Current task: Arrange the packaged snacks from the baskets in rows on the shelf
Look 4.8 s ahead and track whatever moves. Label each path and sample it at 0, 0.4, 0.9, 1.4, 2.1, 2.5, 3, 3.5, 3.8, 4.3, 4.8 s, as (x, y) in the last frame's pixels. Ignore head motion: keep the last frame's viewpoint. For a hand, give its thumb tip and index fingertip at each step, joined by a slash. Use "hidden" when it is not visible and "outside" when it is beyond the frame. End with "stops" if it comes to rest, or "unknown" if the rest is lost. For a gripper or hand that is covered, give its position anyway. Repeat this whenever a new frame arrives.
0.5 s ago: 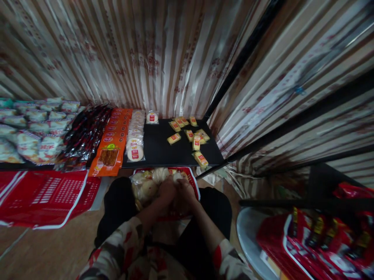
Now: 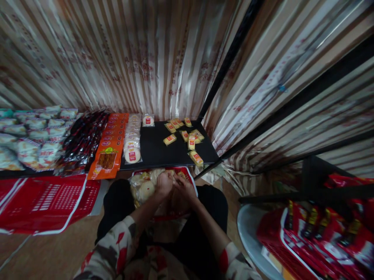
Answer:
white round rice cracker packet: (174, 179) (170, 175) (162, 152) (152, 127) (149, 122) stops
white round rice cracker packet: hidden hidden hidden hidden hidden hidden hidden hidden hidden (169, 182) (161, 163)
left hand: (169, 176)/(172, 175) (164, 165)/(166, 160) (161, 163)/(162, 154) (155, 132)/(154, 130) (151, 126)/(151, 127) (152, 127)/(152, 128) (158, 136)/(161, 134) (173, 198)/(174, 199) (171, 196)/(173, 199) (165, 173)/(165, 178) (158, 163)/(160, 164)
right hand: (175, 183)/(173, 178) (175, 177)/(172, 174) (169, 154)/(168, 151) (157, 129)/(156, 127) (154, 124)/(154, 123) (155, 124)/(155, 123) (162, 134)/(160, 130) (179, 187)/(175, 186) (180, 191)/(175, 189) (171, 191)/(170, 178) (168, 164)/(168, 160)

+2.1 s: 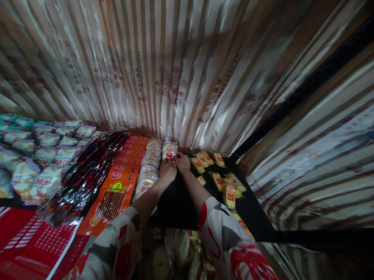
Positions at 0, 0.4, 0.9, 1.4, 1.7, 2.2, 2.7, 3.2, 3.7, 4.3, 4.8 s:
white round rice cracker packet: hidden hidden hidden hidden hidden (200, 276) (189, 234) (175, 177) (169, 162) stops
left hand: (172, 161)/(172, 160) (173, 161)/(172, 162) (184, 183)/(186, 177) outside outside (192, 257)/(193, 270) (184, 237)/(186, 238) (179, 198)/(176, 184) (173, 180)/(170, 170) (174, 179)/(169, 168) (184, 199)/(184, 189)
right hand: (175, 156)/(174, 154) (175, 156)/(175, 154) (188, 177)/(185, 170) (208, 279)/(201, 271) outside outside/(200, 269) (200, 245)/(197, 228) (183, 177)/(180, 175) (176, 163)/(174, 162) (175, 161)/(175, 159) (186, 181)/(183, 175)

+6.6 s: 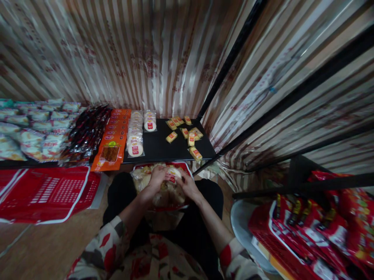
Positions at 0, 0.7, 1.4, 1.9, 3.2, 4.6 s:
white round rice cracker packet: (172, 176) (162, 152) (151, 130) stops
left hand: (166, 169)/(168, 170) (157, 157)/(157, 153) (153, 137)/(153, 133) (153, 137)/(153, 132) (180, 202)/(180, 198) (162, 173)/(162, 171)
right hand: (175, 177)/(173, 172) (166, 152)/(166, 150) (156, 131)/(155, 129) (156, 129)/(157, 127) (180, 192)/(179, 188) (174, 175)/(174, 172)

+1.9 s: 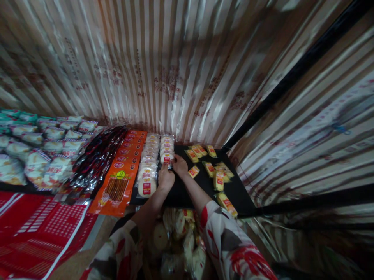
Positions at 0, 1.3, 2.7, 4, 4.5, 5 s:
white round rice cracker packet: hidden hidden (187, 236) (167, 169) stops
left hand: (169, 172)/(168, 163) outside/(200, 279) (178, 235)/(178, 231) (171, 179)/(169, 170) (169, 176)/(168, 170) (171, 180)/(174, 174)
right hand: (173, 160)/(173, 156) (200, 264)/(199, 255) (198, 248)/(197, 238) (174, 170)/(174, 168) (174, 169)/(175, 165) (175, 171)/(178, 165)

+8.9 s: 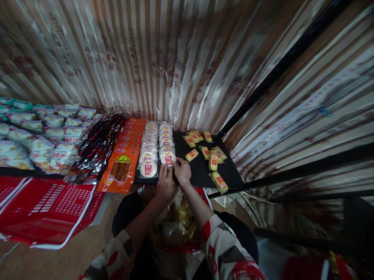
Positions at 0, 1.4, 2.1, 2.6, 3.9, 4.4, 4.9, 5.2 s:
white round rice cracker packet: hidden hidden hidden (179, 229) (176, 177) (169, 163) (167, 160) (167, 158)
left hand: (170, 181)/(171, 169) (170, 174)/(171, 165) (166, 232)/(168, 222) (168, 221)/(168, 218) (170, 192)/(172, 178) (169, 183)/(171, 171) (169, 181)/(168, 168) (171, 178)/(170, 164)
right hand: (174, 162)/(176, 160) (175, 161)/(177, 156) (181, 229)/(181, 222) (186, 234)/(185, 230) (181, 177)/(181, 177) (175, 163)/(175, 163) (171, 162)/(174, 160) (171, 160)/(174, 158)

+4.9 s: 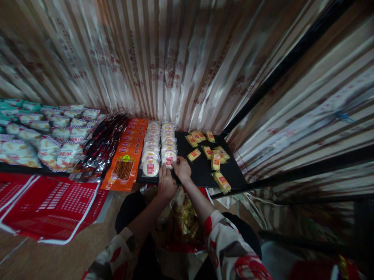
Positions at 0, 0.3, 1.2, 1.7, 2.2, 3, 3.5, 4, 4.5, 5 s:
white round rice cracker packet: hidden hidden hidden (180, 205) (187, 207) (179, 189) (172, 168) (170, 164) (169, 162) (169, 161)
left hand: (171, 181)/(170, 168) (172, 178)/(172, 164) (171, 194)/(176, 190) (174, 206)/(178, 198) (178, 206)/(175, 192) (172, 196)/(169, 189) (171, 191)/(174, 178) (170, 185)/(172, 174) (171, 182)/(171, 172) (172, 187)/(176, 181)
right hand: (172, 161)/(176, 160) (172, 160)/(176, 158) (186, 181)/(184, 178) (182, 202)/(182, 197) (196, 206)/(192, 198) (183, 194)/(181, 190) (176, 169)/(175, 167) (175, 164)/(176, 163) (175, 162)/(176, 160) (182, 174)/(181, 169)

